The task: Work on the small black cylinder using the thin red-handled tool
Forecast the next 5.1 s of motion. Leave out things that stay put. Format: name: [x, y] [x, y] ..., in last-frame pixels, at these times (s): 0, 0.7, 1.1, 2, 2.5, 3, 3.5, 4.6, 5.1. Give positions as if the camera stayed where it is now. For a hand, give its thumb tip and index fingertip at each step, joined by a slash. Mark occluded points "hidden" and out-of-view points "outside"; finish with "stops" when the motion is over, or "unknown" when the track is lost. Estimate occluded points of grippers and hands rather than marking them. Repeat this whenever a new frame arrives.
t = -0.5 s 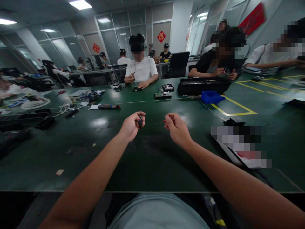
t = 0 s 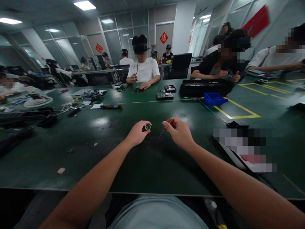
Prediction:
thin red-handled screwdriver: [164, 130] [165, 123] [165, 122] [164, 124] [164, 124] [164, 125] [164, 125] [165, 124] [167, 125]
small black cylinder with silver rim: [146, 128] [150, 128] [150, 129] [149, 128] [150, 128] [149, 128] [149, 128] [149, 129] [152, 130]
right hand: [164, 122]/[166, 126] [169, 120]/[168, 120] [169, 120]/[167, 119] [166, 120]/[168, 125] [167, 118]/[171, 125] [166, 119]/[171, 127] [166, 118]/[174, 129] [167, 122]/[166, 120] [172, 116]/[170, 121]

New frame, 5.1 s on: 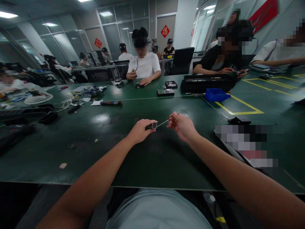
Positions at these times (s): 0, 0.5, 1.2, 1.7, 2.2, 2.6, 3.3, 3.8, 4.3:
right hand: [172, 112]/[170, 117] [171, 113]/[169, 116] [164, 119]/[165, 119] [166, 117]/[163, 118] [168, 116]/[166, 116] [173, 111]/[170, 116] [171, 113]/[168, 116] [171, 114]/[169, 117] [166, 116]/[167, 120]

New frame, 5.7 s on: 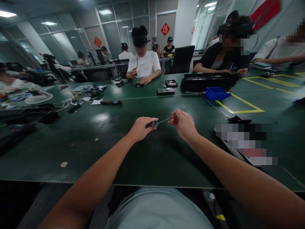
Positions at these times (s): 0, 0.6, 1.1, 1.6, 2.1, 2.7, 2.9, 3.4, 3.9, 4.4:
left hand: [155, 128]/[158, 121] [154, 129]/[157, 121] [153, 128]/[155, 120] [153, 128]/[155, 120] [154, 128]/[156, 120] [153, 130]/[156, 122] [154, 131]/[156, 122] [153, 131]/[156, 123] [152, 126]/[153, 119] [153, 125]/[151, 123]
right hand: [174, 108]/[172, 114] [170, 112]/[168, 116] [168, 114]/[166, 117] [168, 114]/[166, 117] [168, 115]/[166, 117] [171, 113]/[169, 115] [170, 114]/[168, 117] [169, 114]/[167, 117] stops

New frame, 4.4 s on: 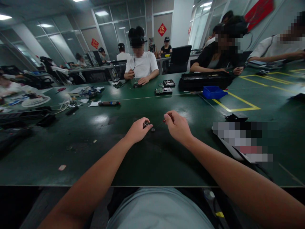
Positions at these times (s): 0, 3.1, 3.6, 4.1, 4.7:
small black cylinder with silver rim: hidden hidden hidden [62, 128] [143, 120]

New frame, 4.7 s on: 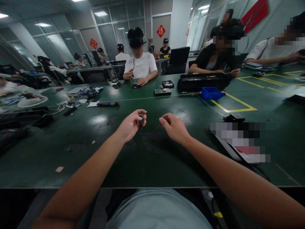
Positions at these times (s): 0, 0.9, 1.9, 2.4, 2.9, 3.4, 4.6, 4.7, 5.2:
small black cylinder with silver rim: [142, 121] [146, 126] stops
left hand: [142, 119]/[145, 113] [149, 129]/[152, 122] stops
right hand: [161, 119]/[161, 122] [167, 114]/[165, 114] [160, 119]/[163, 121] [161, 119]/[160, 121] [162, 119]/[160, 119] [163, 117]/[160, 120] [168, 111]/[166, 115] [167, 111]/[165, 114] [162, 116]/[164, 121]

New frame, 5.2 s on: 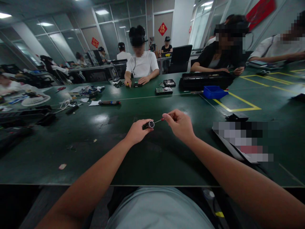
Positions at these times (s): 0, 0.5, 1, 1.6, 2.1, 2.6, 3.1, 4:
small black cylinder with silver rim: [149, 125] [149, 126] [148, 126] [148, 125] [149, 125] [146, 121] [151, 136] [150, 138]
left hand: [152, 129]/[153, 121] [152, 130]/[153, 121] [152, 130]/[153, 121] [152, 129]/[153, 120] [152, 129]/[154, 121] [149, 125]/[150, 116] [156, 140]/[160, 136] [156, 143]/[156, 139]
right hand: [163, 115]/[166, 120] [163, 120]/[162, 115] [163, 118]/[162, 115] [166, 113]/[164, 117] [172, 108]/[170, 113] [171, 110]/[169, 112] [171, 111]/[168, 113] [169, 111]/[167, 114]

